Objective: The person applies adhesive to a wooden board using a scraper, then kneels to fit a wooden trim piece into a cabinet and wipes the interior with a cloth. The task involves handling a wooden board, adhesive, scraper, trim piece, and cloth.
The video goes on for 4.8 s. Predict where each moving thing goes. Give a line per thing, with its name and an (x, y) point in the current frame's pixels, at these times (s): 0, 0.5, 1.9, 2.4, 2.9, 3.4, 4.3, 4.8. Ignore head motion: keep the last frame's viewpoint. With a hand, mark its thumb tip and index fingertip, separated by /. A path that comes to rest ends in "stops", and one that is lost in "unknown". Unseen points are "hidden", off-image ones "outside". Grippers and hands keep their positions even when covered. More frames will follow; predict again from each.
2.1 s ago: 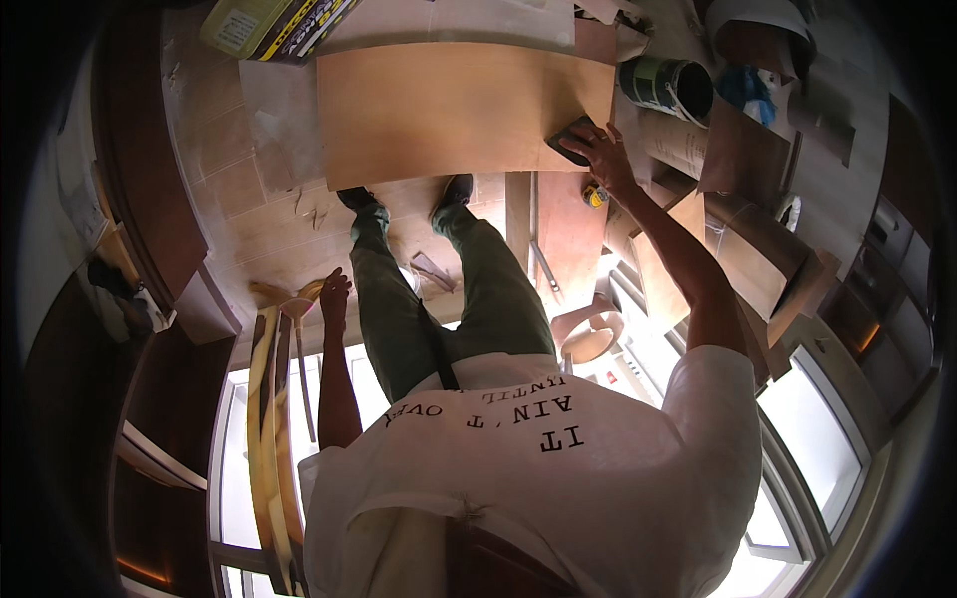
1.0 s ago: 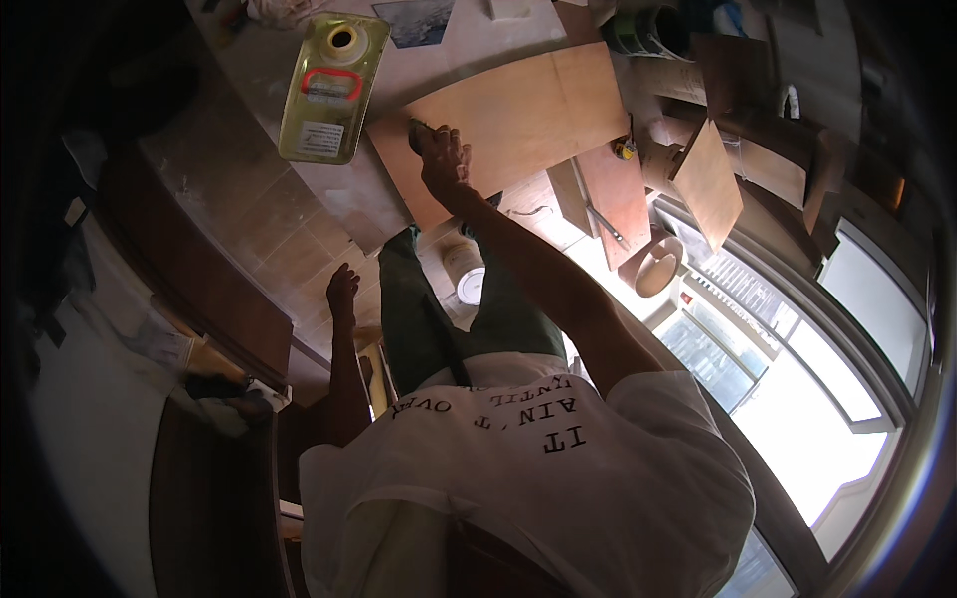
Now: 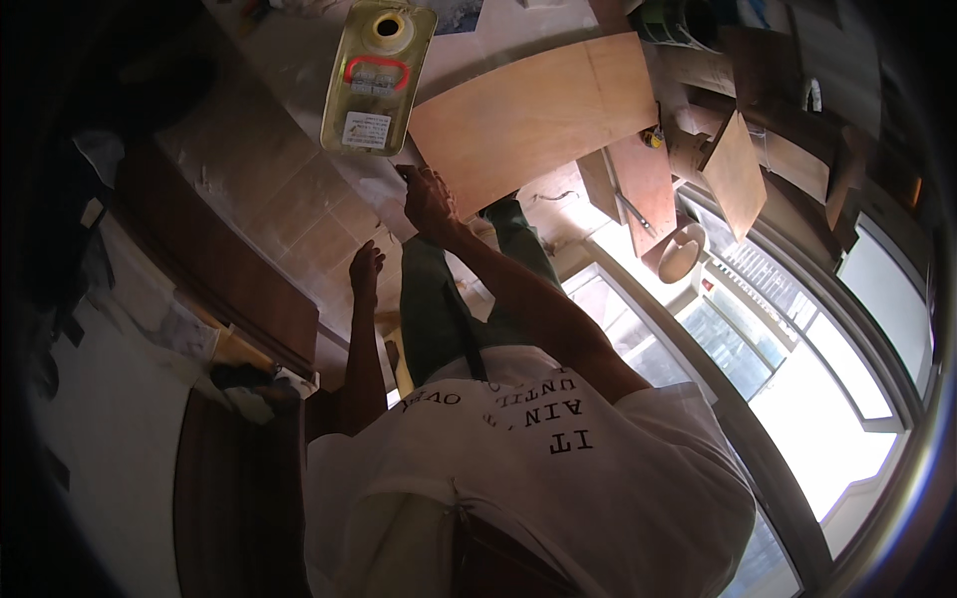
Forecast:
dark flat scraper: (408, 176) (535, 125) (643, 25) outside (424, 43) (439, 39) (457, 73) (519, 124)
black and yellow adhesive tin: (377, 79) (377, 79) (377, 79) (377, 79) (377, 79) (377, 79) (380, 78) (355, 84)
left hand: (371, 248)/(372, 241) (367, 263)/(369, 256) (435, 249)/(432, 242) (447, 235)/(445, 227) (406, 269)/(404, 259) (364, 232)/(360, 221) (415, 120)/(342, 113) (401, 113)/(357, 103)
right hand: (416, 186)/(404, 166) (545, 157)/(545, 133) (646, 38)/(646, 25) (482, 10)/outside (458, 52)/(410, 41) (485, 57)/(421, 33) (482, 93)/(428, 66) (547, 149)/(518, 119)

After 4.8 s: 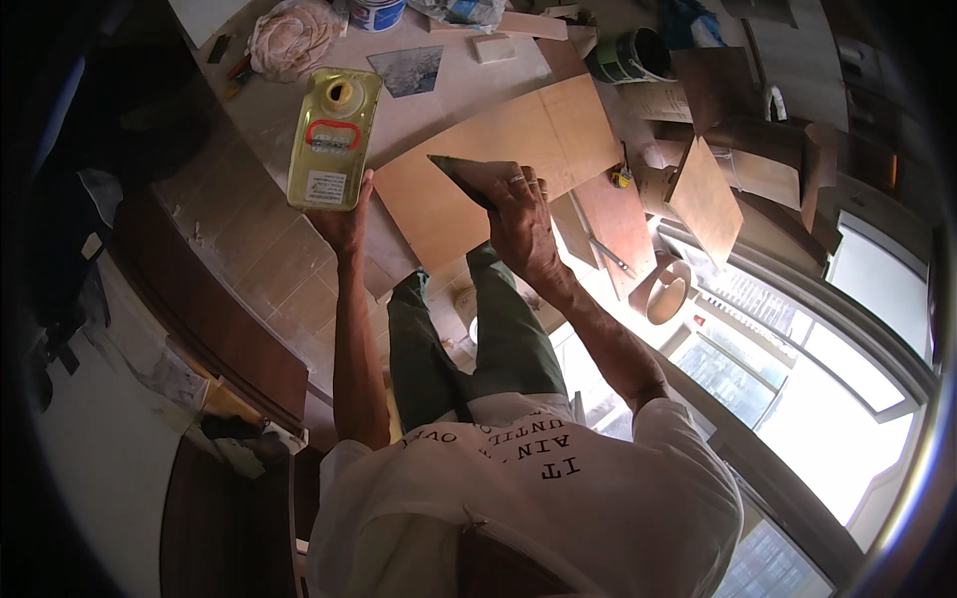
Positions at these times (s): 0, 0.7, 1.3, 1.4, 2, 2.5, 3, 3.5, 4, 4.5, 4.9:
dark flat scraper: (474, 178) (531, 229) (499, 260) (521, 247) (545, 210) (560, 198) (549, 195) (583, 201) (597, 161) (598, 143) (594, 138)
black and yellow adhesive tin: (333, 141) (363, 204) (516, 208) (545, 193) (610, 151) (620, 141) (624, 143) (598, 144) (579, 140) (474, 109) (328, 113)
left hand: (375, 170)/(338, 159) (338, 257)/(294, 206) (478, 235)/(452, 179) (510, 210)/(482, 151) (595, 146)/(571, 77) (608, 135)/(580, 77) (606, 139)/(584, 83) (563, 152)/(553, 88) (530, 159)/(525, 89) (413, 169)/(372, 101) (314, 166)/(262, 141)
right hand: (501, 201)/(473, 173) (538, 245)/(533, 227) (502, 265)/(480, 227) (529, 247)/(504, 208) (562, 203)/(531, 195) (573, 190)/(548, 183) (562, 189)/(536, 179) (594, 202)/(578, 197) (603, 171)/(597, 158) (601, 152)/(596, 134) (594, 147)/(591, 130)

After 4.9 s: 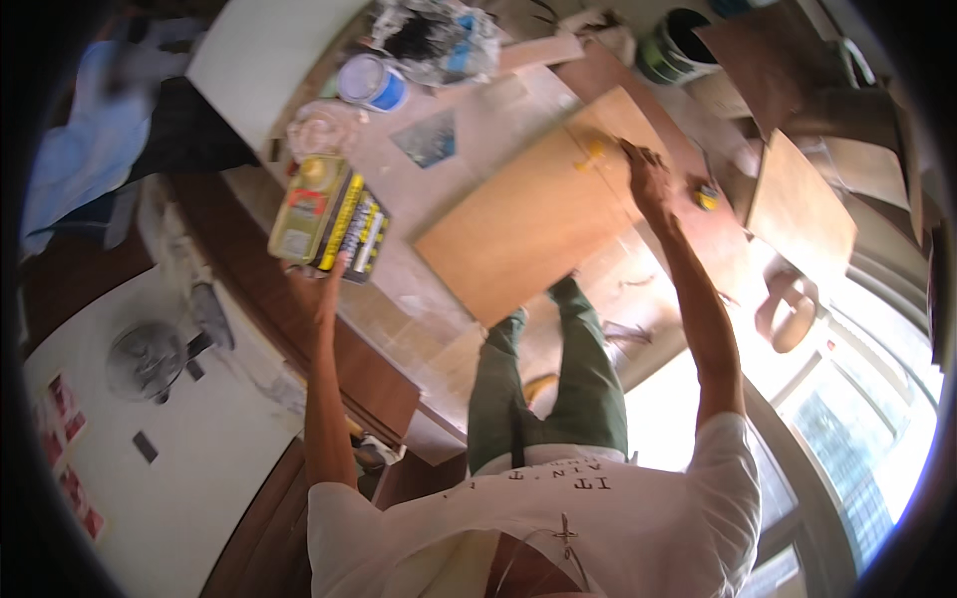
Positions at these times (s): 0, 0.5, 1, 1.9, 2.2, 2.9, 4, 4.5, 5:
dark flat scraper: (630, 151) (561, 166) (564, 157) (618, 117) (554, 165) (619, 119) (638, 188) (606, 77) (642, 124)
black and yellow adhesive tin: (329, 218) (338, 246) (358, 265) (357, 266) (356, 264) (355, 261) (361, 256) (357, 261) (359, 264)
left hand: (341, 255)/(299, 243) (358, 273)/(322, 267) (382, 280)/(358, 278) (380, 281)/(353, 283) (380, 276)/(353, 278) (380, 271)/(357, 273) (384, 267)/(364, 270) stops
right hand: (632, 161)/(624, 142) (567, 176)/(560, 162) (583, 165)/(558, 161) (634, 128)/(611, 110) (563, 178)/(549, 158) (637, 130)/(629, 137) (654, 185)/(629, 191) (608, 75)/(598, 75) (649, 135)/(636, 124)

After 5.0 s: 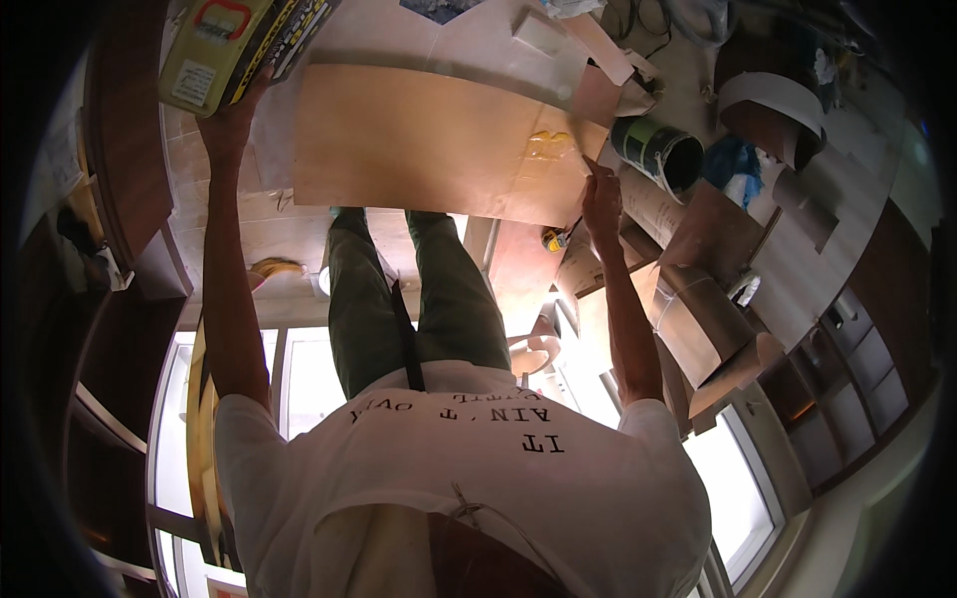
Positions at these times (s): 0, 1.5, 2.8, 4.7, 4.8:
dark flat scraper: (591, 166) (515, 137) (296, 90) (269, 193) (271, 193)
black and yellow adhesive tin: (239, 45) (271, 27) (264, 20) (246, 30) (245, 31)
left hand: (264, 74)/(243, 59) (286, 81)/(262, 54) (281, 70)/(253, 52) (270, 71)/(251, 47) (268, 71)/(252, 46)
right hand: (586, 177)/(586, 160) (506, 142)/(522, 142) (284, 103)/(300, 79) (278, 213)/(275, 181) (283, 214)/(280, 181)

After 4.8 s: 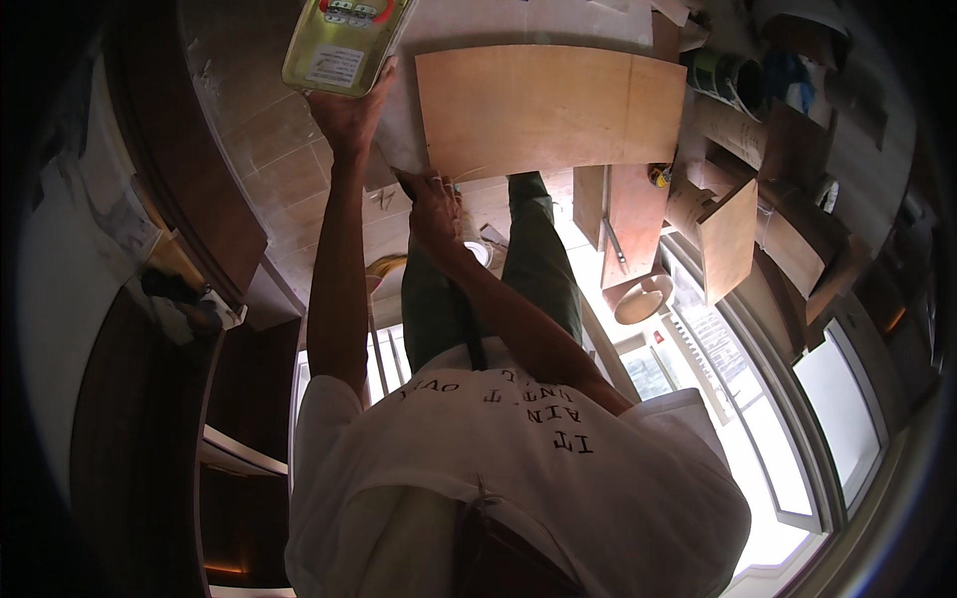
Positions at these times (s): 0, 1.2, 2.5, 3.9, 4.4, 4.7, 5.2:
dark flat scraper: (407, 182) (548, 116) (567, 132) (662, 145) (640, 146) (657, 155) (654, 125)
black and yellow adhesive tin: (348, 33) (337, 52) (324, 61) (321, 53) (332, 42) stops
left hand: (391, 64)/(359, 46) (388, 62)/(353, 45) (371, 57)/(341, 44) (368, 57)/(337, 48) (370, 57)/(341, 47) (365, 62)/(335, 50) (364, 56)/(332, 46)
right hand: (425, 198)/(414, 169) (559, 142)/(552, 116) (572, 147)/(565, 148) (672, 160)/(652, 142) (654, 163)/(638, 140) (668, 168)/(653, 151) (671, 138)/(650, 127)

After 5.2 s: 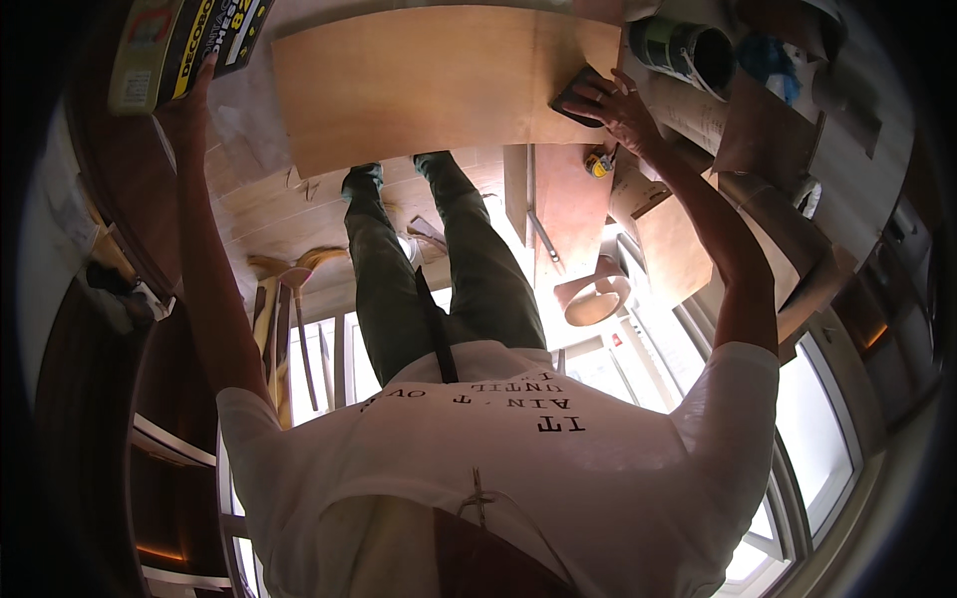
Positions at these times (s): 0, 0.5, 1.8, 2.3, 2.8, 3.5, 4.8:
dark flat scraper: (579, 97) (624, 132) (574, 133) (567, 111) (342, 109) (321, 124) (317, 193)
black and yellow adhesive tin: (185, 45) (184, 49) (185, 55) (184, 55) (199, 27) (191, 38) (199, 40)
left hand: (214, 55)/(190, 51) (215, 55)/(189, 52) (220, 53)/(195, 48) (224, 55)/(199, 48) (228, 52)/(208, 45) (233, 53)/(212, 46) (240, 54)/(197, 48)
right hand: (602, 113)/(572, 99) (637, 142)/(613, 129) (589, 150)/(576, 122) (560, 122)/(568, 107) (353, 133)/(345, 95) (337, 148)/(334, 112) (342, 202)/(324, 176)

